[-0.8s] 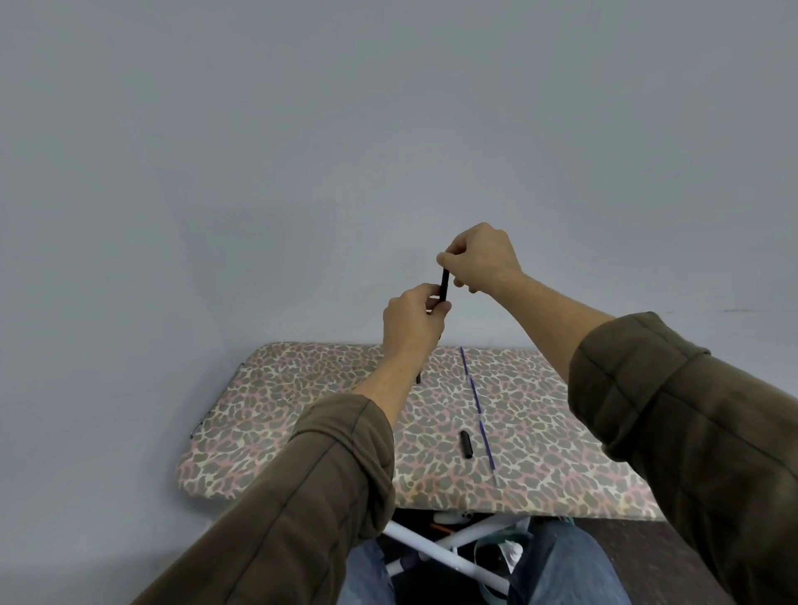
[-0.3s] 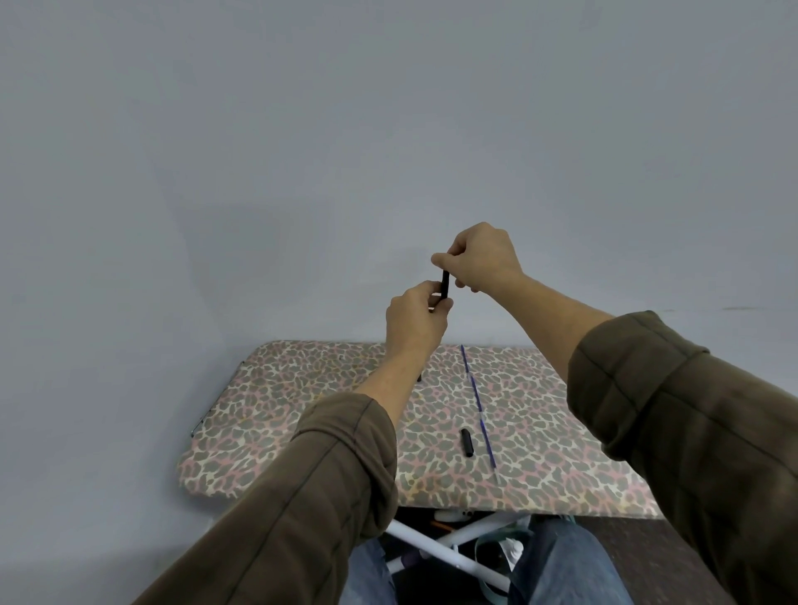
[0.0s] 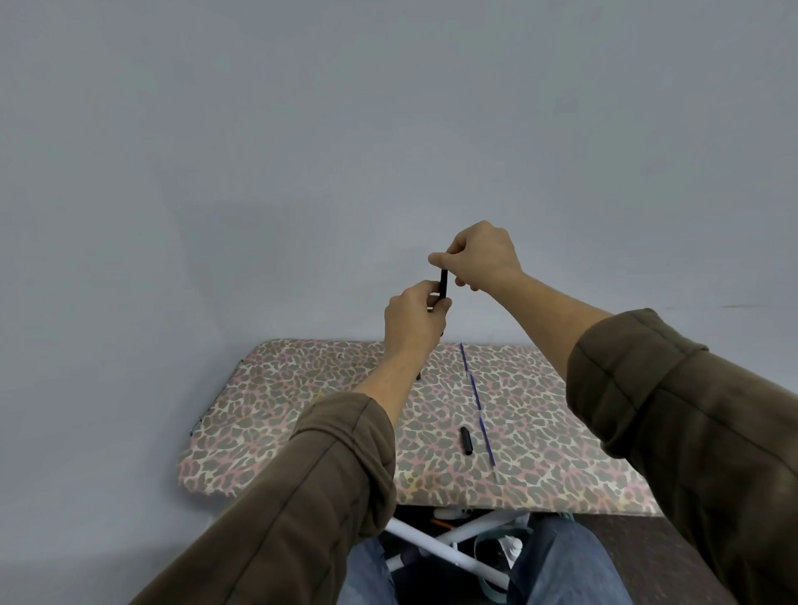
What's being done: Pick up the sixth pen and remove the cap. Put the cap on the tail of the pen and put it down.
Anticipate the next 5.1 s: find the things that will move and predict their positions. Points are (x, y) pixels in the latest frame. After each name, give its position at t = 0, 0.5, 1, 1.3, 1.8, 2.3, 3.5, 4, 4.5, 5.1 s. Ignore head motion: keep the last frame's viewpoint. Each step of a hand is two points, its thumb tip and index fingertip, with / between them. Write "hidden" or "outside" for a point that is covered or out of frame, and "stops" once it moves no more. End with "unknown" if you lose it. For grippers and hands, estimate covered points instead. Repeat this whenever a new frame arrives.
black pen with blue tip: (443, 291) (436, 321) (442, 345) (438, 352) (436, 342) (443, 328) (441, 317) (443, 316) (441, 305) (432, 305)
black pen cap: (465, 440) (465, 440) (465, 440) (466, 439) (460, 339) (456, 274) (442, 285) (444, 285) (439, 277) (428, 275)
left hand: (444, 299)/(442, 290) (440, 332)/(438, 323) (445, 354)/(442, 346) (441, 359)/(437, 353) (440, 349)/(437, 343) (448, 334)/(443, 326) (443, 320)/(443, 317) (438, 323)/(447, 324) (429, 323)/(442, 314) (432, 310)/(435, 302)
right hand: (435, 256)/(449, 267) (466, 325)/(465, 335) (464, 413)/(471, 408) (463, 434)/(469, 420) (468, 334)/(465, 339) (460, 266)/(460, 264) (433, 311)/(437, 266) (445, 312)/(440, 267) (441, 303)/(433, 258) (437, 303)/(435, 304)

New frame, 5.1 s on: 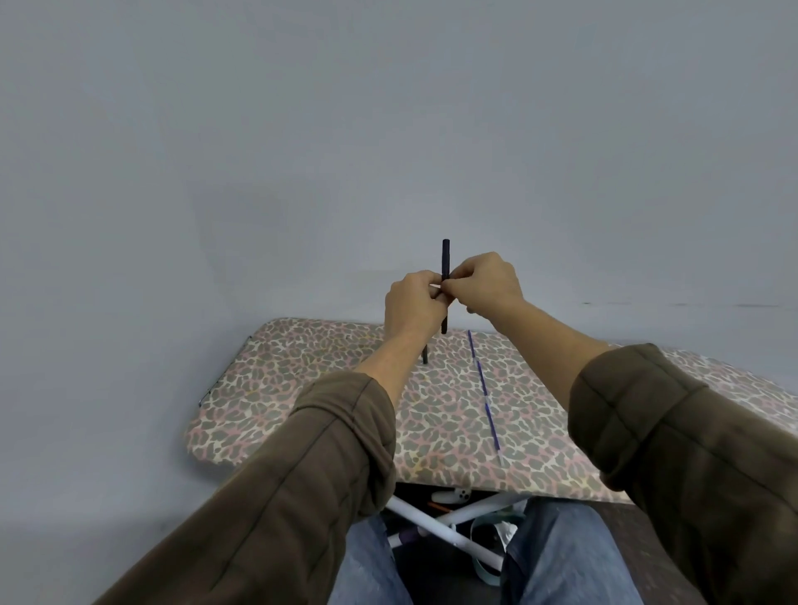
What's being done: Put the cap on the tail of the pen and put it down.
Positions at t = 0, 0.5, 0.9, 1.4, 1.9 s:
black pen with blue tip: (445, 287) (439, 292) (442, 314) (439, 338) (439, 343)
black pen cap: (446, 254) (438, 263) (441, 289) (438, 318) (437, 325)
left hand: (445, 292)/(448, 285) (440, 299)/(436, 297) (407, 312)/(410, 310) (400, 319)/(407, 319) (396, 326)/(404, 323)
right hand: (451, 286)/(448, 286) (446, 292)/(442, 293) (448, 310)/(450, 313) (441, 329)/(447, 330) (443, 337)/(448, 334)

